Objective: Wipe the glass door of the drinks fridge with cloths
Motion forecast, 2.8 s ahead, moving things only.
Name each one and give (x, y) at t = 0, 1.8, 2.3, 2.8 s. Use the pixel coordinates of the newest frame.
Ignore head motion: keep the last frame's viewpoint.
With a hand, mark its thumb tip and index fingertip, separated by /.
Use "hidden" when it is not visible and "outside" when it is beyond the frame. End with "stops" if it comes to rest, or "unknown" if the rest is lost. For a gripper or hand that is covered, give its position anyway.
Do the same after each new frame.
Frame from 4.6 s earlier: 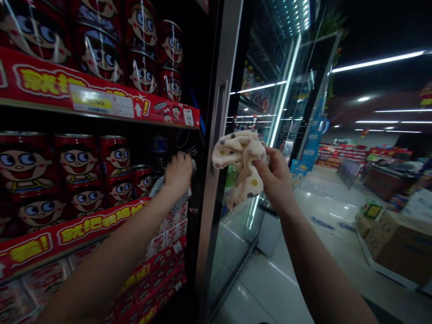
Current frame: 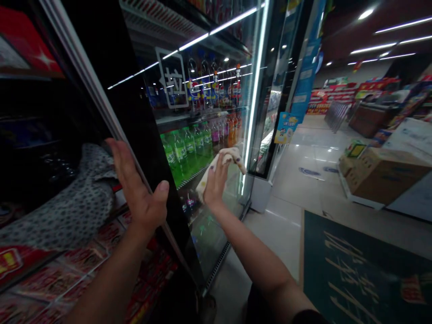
cream polka-dot cloth: (217, 171) (208, 182) (205, 181) (193, 163)
right hand: (212, 171)/(220, 155) (201, 204)/(199, 180) (197, 200)/(196, 177) (176, 176)/(181, 148)

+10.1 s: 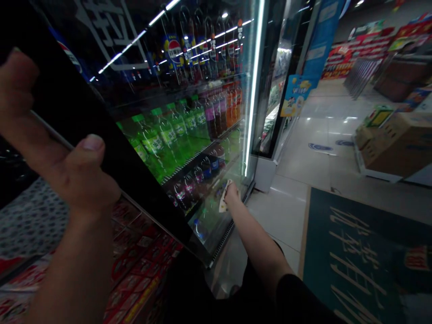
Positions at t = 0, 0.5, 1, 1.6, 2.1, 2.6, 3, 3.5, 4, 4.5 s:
cream polka-dot cloth: hidden hidden (200, 216) (198, 208) (200, 156) (195, 183) (190, 203) (183, 195) (181, 190) (125, 89)

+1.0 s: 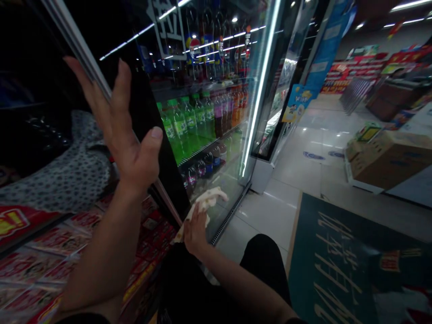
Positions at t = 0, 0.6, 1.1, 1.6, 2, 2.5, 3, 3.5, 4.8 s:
cream polka-dot cloth: (203, 205) (202, 196) (211, 146) (204, 171) (198, 189) (195, 179) (195, 172) (176, 73) (211, 67)
glass fridge door: (206, 108) (206, 108) (206, 108) (206, 108) (206, 108) (206, 108) (206, 108) (206, 108) (244, 106)
left hand: (160, 133)/(121, 63) (164, 151)/(139, 100) (162, 152)/(145, 104) (156, 153)/(143, 117) (154, 165)/(154, 142) (150, 163)/(152, 139) (157, 172)/(118, 140) (144, 179)/(125, 158) (191, 197)/(166, 184)
right hand: (189, 217)/(195, 202) (186, 213)/(186, 198) (190, 181)/(196, 160) unknown

